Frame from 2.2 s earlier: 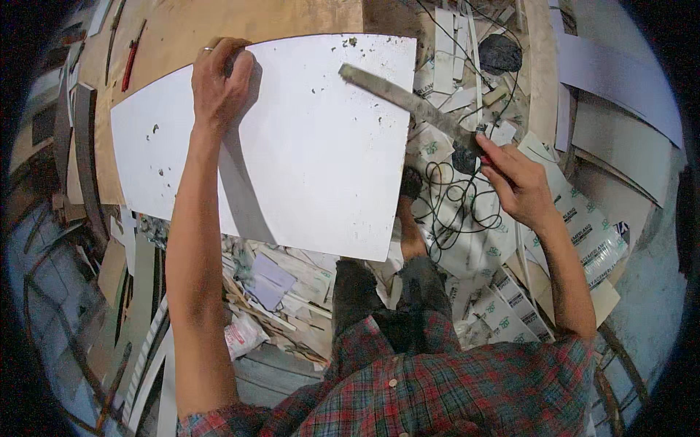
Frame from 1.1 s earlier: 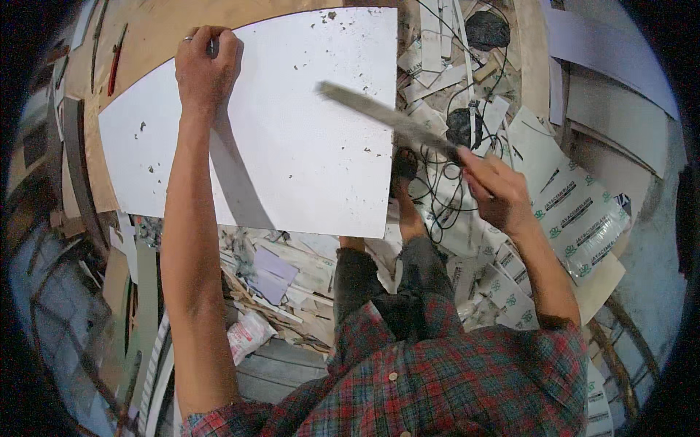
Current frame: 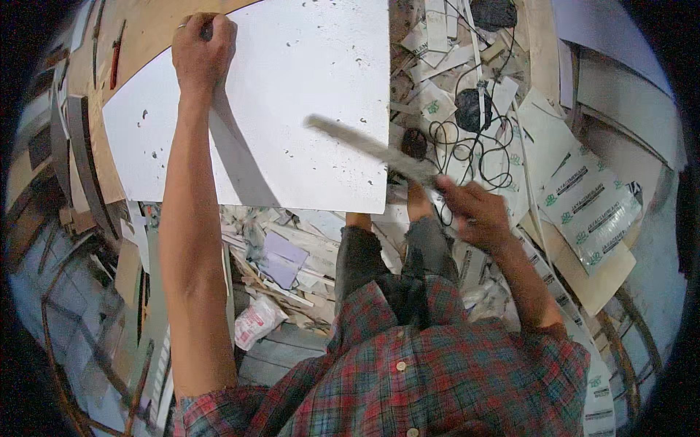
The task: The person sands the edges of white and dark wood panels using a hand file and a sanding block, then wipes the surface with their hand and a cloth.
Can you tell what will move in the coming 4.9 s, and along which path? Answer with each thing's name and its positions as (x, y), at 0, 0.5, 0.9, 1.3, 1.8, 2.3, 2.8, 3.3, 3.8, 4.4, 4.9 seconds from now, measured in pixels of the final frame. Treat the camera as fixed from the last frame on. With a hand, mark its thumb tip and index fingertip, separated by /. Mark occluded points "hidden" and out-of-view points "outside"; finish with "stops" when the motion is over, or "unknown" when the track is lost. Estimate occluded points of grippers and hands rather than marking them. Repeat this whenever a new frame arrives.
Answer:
large white wood panel: (250, 108) (250, 108) (250, 108) (250, 108) (250, 108) (250, 108) (250, 108) (197, 105) (150, 157) (195, 133) (173, 142)
red-handled hand file: (394, 161) (351, 176) (384, 182) (389, 195) (345, 221) (520, 161) (469, 55) (418, 62) (420, 74) (414, 89) (424, 102)
left hand: (222, 19)/(217, 18) (219, 17)/(214, 20) (220, 20)/(217, 20) (221, 16)/(217, 18) (221, 17)/(215, 17) (372, 114)/(361, 60) (327, 170)/(344, 166) (325, 129)/(337, 127) (262, 172)/(278, 184) (231, 178)/(254, 166) (211, 215)/(232, 200)
right hand: (452, 207)/(439, 178) (424, 213)/(408, 188) (442, 225)/(429, 202) (435, 238)/(422, 210) (408, 248)/(390, 227) (513, 218)/(527, 197) (463, 74)/(459, 78) (391, 32)/(395, 41) (383, 49)/(381, 53) (378, 118)/(393, 114) (398, 149)/(407, 131)

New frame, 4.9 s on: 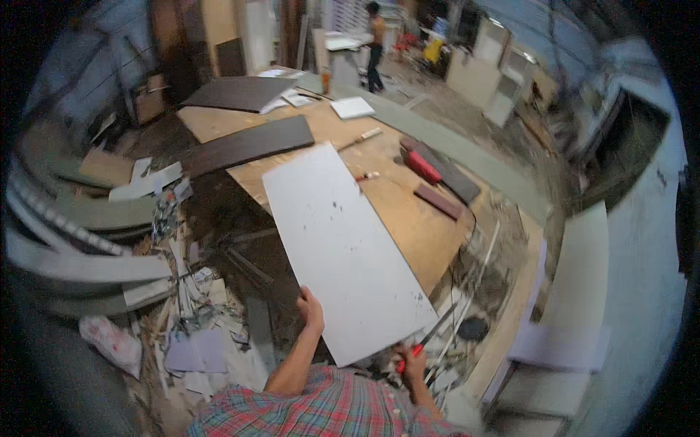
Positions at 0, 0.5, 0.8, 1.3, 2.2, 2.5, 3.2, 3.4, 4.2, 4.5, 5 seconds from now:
large white wood panel: (342, 246) (393, 246) (406, 282) (391, 293) (397, 290) (409, 286) (420, 284) stops
red-handled hand file: (429, 334) (430, 382) (411, 434) outside (442, 349) (447, 331) (454, 296) (450, 325) (464, 320) (471, 304) (477, 296)
left hand: (302, 284)/(310, 293) (331, 240)/(331, 251) (360, 256)/(354, 268) (360, 252)/(354, 255) (376, 256)/(373, 241) (405, 249)/(397, 235) (404, 248)/(396, 234) (401, 249)/(393, 233) stops
right hand: (404, 346)/(410, 344) (424, 390)/(424, 391) (398, 425)/(396, 426) outside/(353, 436) (434, 373)/(442, 361) (455, 364)/(454, 343) (468, 327)/(463, 307) (467, 350)/(463, 332) (477, 346)/(475, 330) (482, 333)/(480, 315) (488, 325)/(486, 307)

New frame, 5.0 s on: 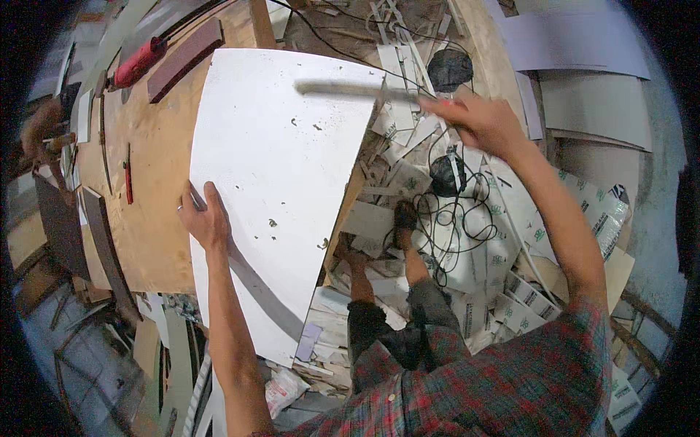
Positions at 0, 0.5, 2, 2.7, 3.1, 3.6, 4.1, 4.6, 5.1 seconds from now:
large white wood panel: (270, 205) (270, 205) (268, 226) (259, 239) stops
red-handled hand file: (383, 94) (427, 132) (383, 211) (368, 224) (372, 225) (385, 286) (310, 250) (304, 302) (302, 294)
left hand: (209, 185)/(187, 184) (209, 182)/(188, 179) (213, 173)/(189, 174) (213, 174)/(192, 174) (215, 172)/(193, 173) (214, 183)/(191, 174) (205, 213)/(194, 205) stops
right hand: (453, 119)/(417, 102) (456, 189)/(452, 159) (408, 258)/(405, 236) (393, 268)/(387, 249) (387, 269)/(383, 252) (390, 320)/(397, 303) (358, 284)/(334, 275) (354, 316)/(323, 310) (358, 311)/(327, 307)

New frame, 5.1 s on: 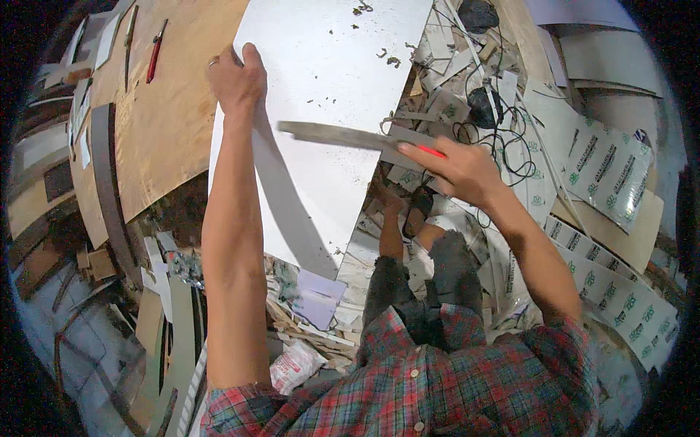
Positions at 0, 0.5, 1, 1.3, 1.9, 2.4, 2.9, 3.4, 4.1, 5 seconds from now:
large white wood panel: (322, 72) (322, 72) (322, 72) (322, 72) (322, 72) (322, 72) (303, 68) (287, 69) (289, 76) (284, 71)
red-handled hand file: (370, 141) (423, 153) (399, 96) (421, 100) outside (467, 216) (515, 188) (460, 210) (419, 240) (411, 249)
left hand: (252, 45)/(237, 47) (248, 47)/(230, 49) (250, 48)/(232, 49) (247, 52)/(231, 55) (250, 46)/(233, 48) (249, 91)/(224, 83) (248, 226)/(259, 228) (218, 202)/(229, 204) (261, 184)/(272, 188) (274, 187)/(285, 196)
right hand: (443, 171)/(408, 151) (480, 169)/(449, 150) (476, 125)/(442, 104) (489, 127)/(459, 106) (478, 35)/(461, 16) (477, 246)/(482, 226) (505, 219)/(508, 209) (454, 239)/(462, 228) (424, 256)/(432, 249) (425, 264)/(429, 260)

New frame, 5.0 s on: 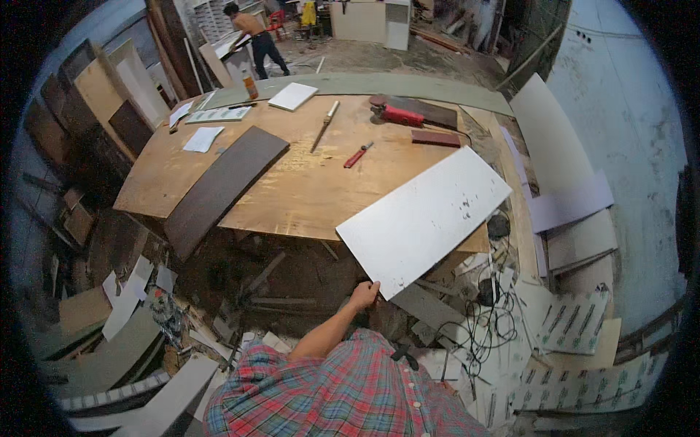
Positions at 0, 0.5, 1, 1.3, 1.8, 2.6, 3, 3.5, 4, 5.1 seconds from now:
red-handled hand file: (442, 352) (442, 351) (410, 326) (390, 329) (387, 326) (409, 308) (394, 286) (399, 296) (377, 285) (398, 274)
left hand: (378, 281)/(374, 293) (371, 278)/(365, 290) (365, 212)/(360, 203) (367, 208)/(363, 205) (364, 204)/(360, 200) stops
right hand: (439, 377)/(441, 377) (433, 364)/(435, 359) (407, 352)/(414, 342) (399, 358)/(401, 345) (400, 356)/(401, 342) (408, 341)/(414, 325) (402, 320)/(406, 305) (398, 325)/(404, 309) (380, 322)/(387, 306) (412, 308)/(413, 290)

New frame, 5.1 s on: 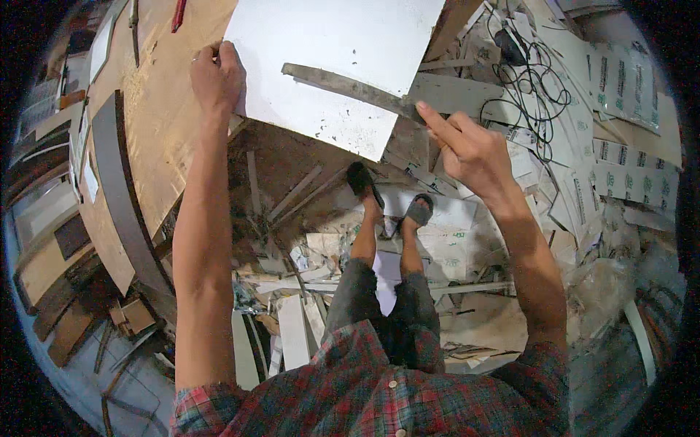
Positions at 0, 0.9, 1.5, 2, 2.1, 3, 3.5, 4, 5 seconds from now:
large white wood panel: (337, 31) (337, 31) (337, 31) (337, 31) (337, 31) (337, 31) (337, 31) (337, 31) outside
red-handled hand file: (377, 97) (392, 73) (447, 79) (442, 49) (409, 28) (535, 193) (503, 267) (170, 66) (105, 111)
left hand: (228, 44)/(223, 47) (224, 49)/(219, 52) (222, 54)/(219, 56) (221, 53)/(216, 56) (222, 51)/(217, 53) (289, 51)/(268, 21) (427, 246)/(426, 228) (274, 153)/(272, 140) (195, 136)/(215, 133)
right hand: (446, 143)/(428, 112) (461, 118)/(446, 87) (487, 119)/(479, 89) (484, 86)/(474, 58) (472, 63)/(459, 35) (513, 226)/(519, 219) (500, 241)/(510, 224) (216, 119)/(211, 90) outside

